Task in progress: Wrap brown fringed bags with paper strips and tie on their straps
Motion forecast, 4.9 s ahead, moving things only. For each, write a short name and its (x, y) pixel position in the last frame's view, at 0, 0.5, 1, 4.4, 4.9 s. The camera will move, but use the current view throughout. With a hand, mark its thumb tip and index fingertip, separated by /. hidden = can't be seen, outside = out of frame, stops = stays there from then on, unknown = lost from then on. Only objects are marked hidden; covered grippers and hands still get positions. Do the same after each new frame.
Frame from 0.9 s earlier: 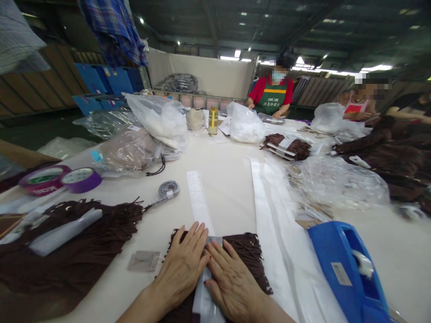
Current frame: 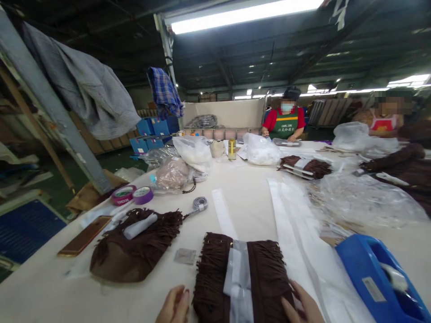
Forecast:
brown fringed bag: (271, 260) (286, 248) (302, 157) (306, 163) (306, 163)
brown fringed bag: (135, 244) hidden hidden (232, 257) (234, 258)

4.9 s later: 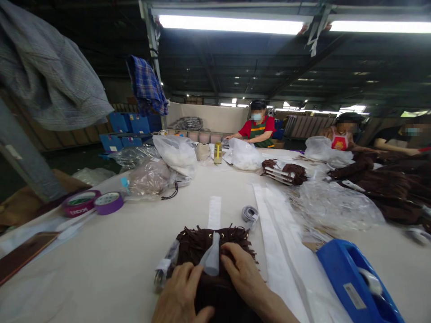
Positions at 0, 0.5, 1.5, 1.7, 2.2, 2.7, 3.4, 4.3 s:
brown fringed bag: (212, 269) (210, 261) (213, 266) (209, 266) (218, 273) (211, 284) (210, 271) (210, 262)
right hand: (227, 255)/(219, 249) (218, 229)/(218, 240) (231, 245)/(227, 240) (226, 252)/(221, 246) (259, 252)/(257, 243) (231, 316)/(229, 290) (226, 277)/(223, 259) (213, 289)/(214, 253)

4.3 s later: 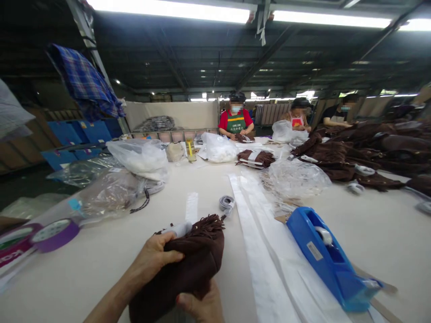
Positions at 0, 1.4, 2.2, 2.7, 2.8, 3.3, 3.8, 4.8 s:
left hand: (182, 254)/(177, 251) (159, 287)/(143, 274) (146, 288)/(140, 269) (148, 286)/(142, 284) (147, 290)/(140, 292) (148, 293)/(136, 305) (145, 310)/(150, 288) outside/(141, 320)
right hand: (181, 299)/(187, 258) (192, 286)/(194, 286) (214, 277)/(213, 262) (214, 260)/(224, 260) (215, 261)/(225, 263) (212, 271)/(218, 259) (218, 267)/(226, 266) (190, 317)/(181, 310)

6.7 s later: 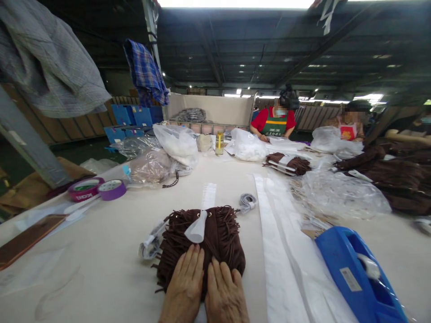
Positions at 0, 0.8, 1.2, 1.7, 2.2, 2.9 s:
left hand: (195, 271)/(203, 252) (202, 269)/(207, 253) (204, 271)/(208, 252) (208, 270)/(207, 252) (205, 270)/(206, 254) (187, 249)/(192, 232)
right hand: (213, 279)/(206, 263) (211, 258)/(208, 243) (243, 244)/(247, 228) (217, 225)/(219, 214) (214, 245)/(208, 228) (209, 249)/(208, 234)

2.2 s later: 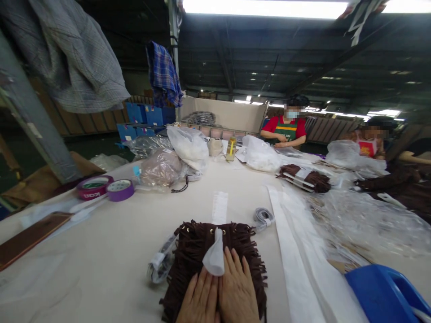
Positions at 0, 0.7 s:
left hand: (218, 302)/(219, 281) (197, 271)/(202, 250)

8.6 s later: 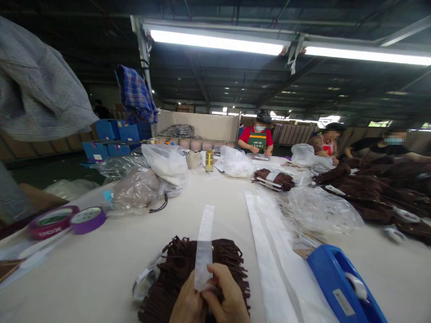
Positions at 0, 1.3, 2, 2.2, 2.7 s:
brown fringed bag: (199, 281) (200, 297) (198, 297) (196, 298) (196, 288)
white paper strip: (203, 264) (203, 283) (201, 285) (199, 288) (201, 290)
left hand: (206, 293)/(215, 276) (196, 288)/(203, 250) outside/(203, 322) outside outside/(207, 321)
right hand: (213, 291)/(209, 267) outside outside outside outside/(220, 322)

